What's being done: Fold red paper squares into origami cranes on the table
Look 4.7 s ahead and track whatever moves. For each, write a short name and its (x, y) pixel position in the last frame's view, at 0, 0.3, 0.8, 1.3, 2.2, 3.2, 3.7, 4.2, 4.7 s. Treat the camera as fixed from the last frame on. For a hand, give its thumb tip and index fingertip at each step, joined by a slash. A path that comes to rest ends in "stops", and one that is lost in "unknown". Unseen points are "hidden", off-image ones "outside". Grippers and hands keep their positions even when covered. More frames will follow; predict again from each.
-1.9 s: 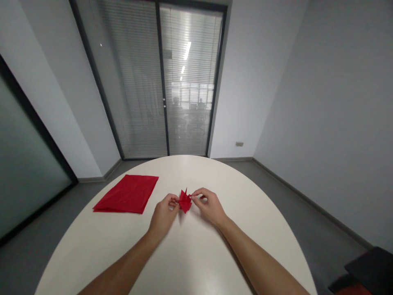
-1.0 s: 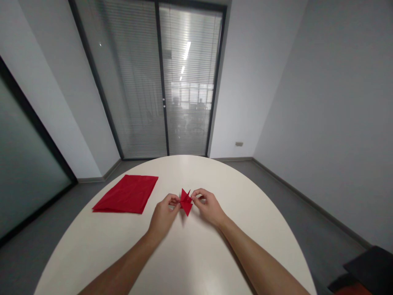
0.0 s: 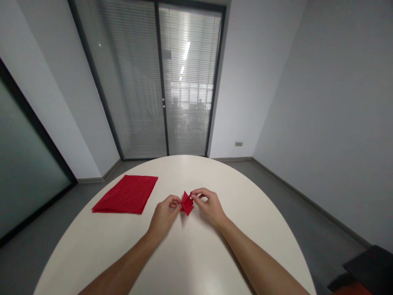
red origami crane: (187, 203) (187, 204) (187, 204) (188, 205) (186, 197) (217, 178) (218, 170) (215, 174) (215, 171)
right hand: (192, 196)/(191, 195) (192, 196)/(190, 195) (192, 199)/(188, 199) (191, 197)/(191, 193) (189, 203)/(190, 191) (218, 183)/(221, 178) (218, 174)/(222, 172) (215, 177)/(220, 173) (214, 174)/(220, 169)

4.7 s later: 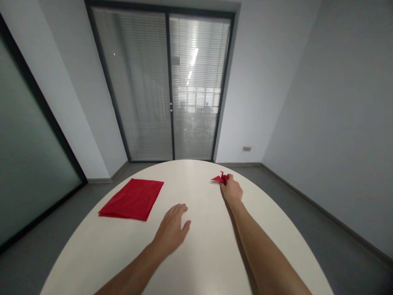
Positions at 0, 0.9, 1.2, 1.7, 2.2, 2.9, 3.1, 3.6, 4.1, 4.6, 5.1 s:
red paper square: (133, 199) (133, 199) (133, 199) (133, 199) (133, 199) (133, 199) (133, 199) (131, 199) (132, 199) (172, 198) (190, 222)
left hand: (186, 220)/(188, 210) (187, 220)/(189, 210) (186, 221)/(188, 210) (186, 220)/(188, 211) (186, 220)/(188, 210) (186, 220)/(188, 209) (185, 218)/(187, 208) (159, 205)/(157, 198) (157, 204)/(155, 198) (187, 221)/(192, 203) (192, 230)/(192, 214)
right hand: (222, 182)/(228, 177) (223, 190)/(218, 189) (222, 190)/(217, 185) (223, 188)/(223, 181) (219, 184)/(223, 178) (220, 186)/(222, 180) (220, 187)/(221, 184) (221, 200)/(223, 199) (221, 207)/(223, 206) (221, 206)/(221, 206) (209, 204)/(205, 196)

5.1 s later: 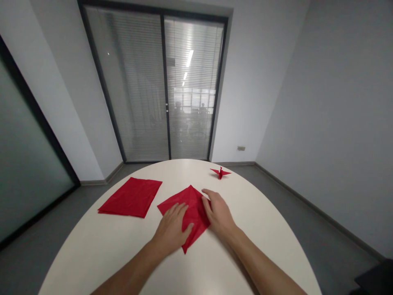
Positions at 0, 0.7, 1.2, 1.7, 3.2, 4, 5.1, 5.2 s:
red paper square: (187, 216) (195, 226) (192, 222) (192, 222) (192, 218) (193, 216) (191, 206) (191, 206)
left hand: (189, 222)/(189, 208) (186, 221)/(186, 206) (182, 216)/(186, 202) (183, 217)/(183, 201) (179, 212)/(176, 196) (183, 215)/(186, 203) (190, 224)/(189, 214) (191, 225)/(190, 214)
right hand: (205, 197)/(202, 191) (199, 208)/(198, 196) (186, 222)/(187, 202) (192, 218)/(194, 199) (189, 230)/(192, 202) (191, 227)/(194, 200) (196, 225)/(193, 206) (197, 223)/(194, 207)

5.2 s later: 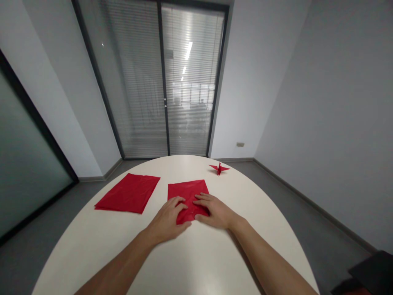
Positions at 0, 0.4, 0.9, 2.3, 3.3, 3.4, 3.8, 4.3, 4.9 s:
left hand: (189, 220)/(188, 209) (181, 214)/(186, 210) (180, 203)/(178, 201) (175, 197)/(171, 185) (187, 216)/(189, 201) (186, 216)/(189, 201) (184, 212)/(183, 199) (187, 215)/(189, 202) (187, 210)/(189, 207)
right hand: (196, 218)/(192, 202) (201, 221)/(197, 201) (207, 207)/(203, 206) (209, 191)/(207, 194) (190, 213)/(193, 196) (190, 213)/(195, 195) (192, 212)/(197, 193) (194, 216)/(195, 194) (195, 213)/(193, 198)

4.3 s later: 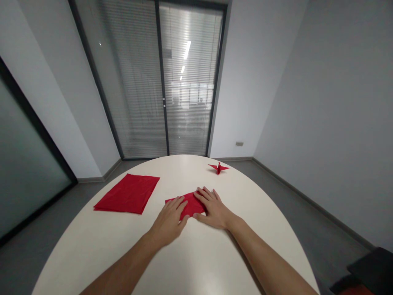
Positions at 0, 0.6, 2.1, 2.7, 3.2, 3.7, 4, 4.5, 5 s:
red paper square: (189, 205) (189, 202) (188, 188) (191, 199) (193, 210) stops
left hand: (186, 215)/(188, 202) (186, 210)/(189, 207) (179, 196)/(179, 194) (182, 196)/(180, 195) (179, 198)/(182, 197) (183, 204)/(187, 200) (189, 217)/(192, 204) (186, 214)/(190, 203) (183, 214)/(188, 204)
right hand: (193, 216)/(195, 194) (194, 212)/(193, 198) (199, 196)/(204, 177) (199, 195)/(197, 196) (202, 196)/(196, 197) (199, 198)/(196, 197) (199, 198)/(196, 187) (189, 214)/(190, 198) (191, 219)/(192, 197)

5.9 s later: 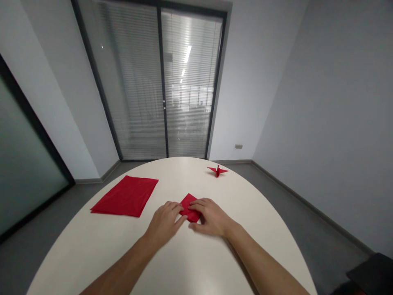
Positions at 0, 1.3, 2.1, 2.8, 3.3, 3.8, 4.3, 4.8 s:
red paper square: (190, 208) (191, 209) (191, 211) (192, 219) (193, 219) (188, 214) (187, 211) (188, 210)
left hand: (184, 215)/(185, 212) (177, 209)/(182, 202) (180, 211)/(182, 208) (179, 208)/(182, 209) (178, 207)/(180, 206) (178, 205)/(180, 205) (177, 211)/(183, 204) (185, 218)/(188, 214)
right hand: (191, 226)/(187, 209) (202, 204)/(199, 201) (199, 208)/(194, 202) (197, 204)/(193, 203) (198, 204)/(194, 191) (188, 236)/(182, 209) (192, 228)/(183, 213) (196, 224)/(191, 217)

